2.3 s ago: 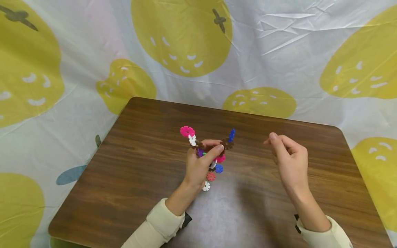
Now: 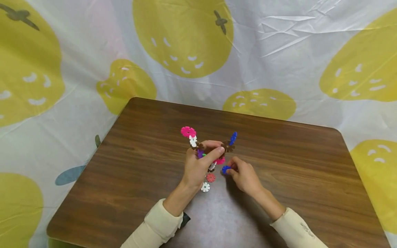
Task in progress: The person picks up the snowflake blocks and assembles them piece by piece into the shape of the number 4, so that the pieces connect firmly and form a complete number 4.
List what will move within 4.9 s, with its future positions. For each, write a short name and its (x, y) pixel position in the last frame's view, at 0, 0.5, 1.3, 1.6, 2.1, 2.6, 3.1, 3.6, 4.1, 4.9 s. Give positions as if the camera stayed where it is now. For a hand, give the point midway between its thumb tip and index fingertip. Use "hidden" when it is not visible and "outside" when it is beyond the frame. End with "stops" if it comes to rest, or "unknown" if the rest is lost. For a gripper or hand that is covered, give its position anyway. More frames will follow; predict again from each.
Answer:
multicolored snowflake block assembly: (208, 153) (209, 153) (211, 155) (214, 158) (215, 159) (215, 159) (214, 158) (212, 157) (208, 156) (207, 155)
blue snowflake block: (233, 138) (235, 139) (238, 143) (242, 146) (243, 148) (243, 148) (242, 146) (240, 147) (235, 145) (234, 144)
blue snowflake block: (226, 169) (237, 161) (258, 142) (258, 138) (253, 138) (249, 139) (247, 138) (247, 138) (242, 136) (241, 136)
left hand: (223, 146) (225, 146) (228, 150) (230, 154) (231, 155) (231, 155) (230, 153) (228, 152) (224, 151) (223, 151)
right hand: (228, 166) (238, 158) (257, 139) (258, 136) (254, 137) (253, 138) (250, 137) (259, 133) (259, 138) (232, 162)

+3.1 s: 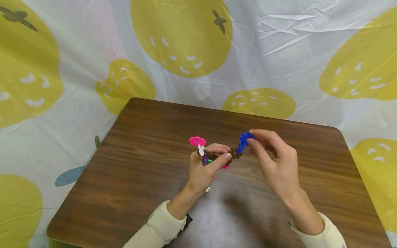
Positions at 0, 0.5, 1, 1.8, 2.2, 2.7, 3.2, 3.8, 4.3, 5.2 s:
multicolored snowflake block assembly: (213, 158) (211, 157) (208, 156) (206, 155) (208, 155) (208, 154) (206, 154) (208, 154) stops
blue snowflake block: (241, 147) (239, 147) (235, 145) (234, 144) (235, 144) (235, 143) (234, 143) (235, 142) stops
brown snowflake block: hidden hidden hidden hidden hidden hidden hidden (237, 155) (247, 149) (243, 151)
right hand: (249, 137) (258, 133) (258, 138) (231, 162) (221, 160) (214, 156) (218, 158) (235, 152) (248, 148) (244, 146)

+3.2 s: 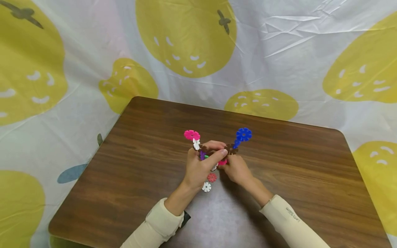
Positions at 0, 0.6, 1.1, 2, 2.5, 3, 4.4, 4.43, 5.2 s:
brown snowflake block: hidden (239, 156) (250, 150) (246, 151) (243, 150) stops
right hand: (220, 158) (238, 152) (250, 148) (246, 147) (245, 148) (244, 155) (242, 151) (241, 151) (218, 170)

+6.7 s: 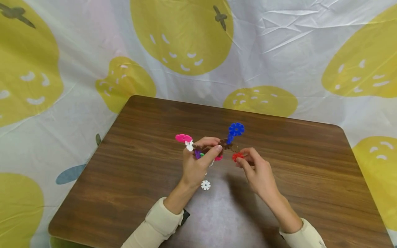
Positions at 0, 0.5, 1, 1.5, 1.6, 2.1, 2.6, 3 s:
multicolored snowflake block assembly: (204, 152) (205, 152) (205, 152) (206, 153) (206, 153) (209, 148) (221, 137) (224, 134)
blue snowflake block: (230, 138) (231, 139) (231, 139) (232, 141) (233, 141) (238, 142) (247, 144) (251, 144)
blue snowflake block: (236, 130) (237, 130) (236, 130) (239, 131) (239, 132) (247, 135) (258, 142) (263, 144)
red snowflake block: (238, 157) (252, 149) (250, 153) (248, 153) (248, 153) (245, 157) stops
left hand: (222, 146) (222, 146) (222, 146) (224, 147) (224, 147) (226, 147) (234, 139) (237, 138)
right hand: (238, 155) (252, 149) (250, 153) (246, 152) (246, 153) (243, 157) (239, 158) (240, 157)

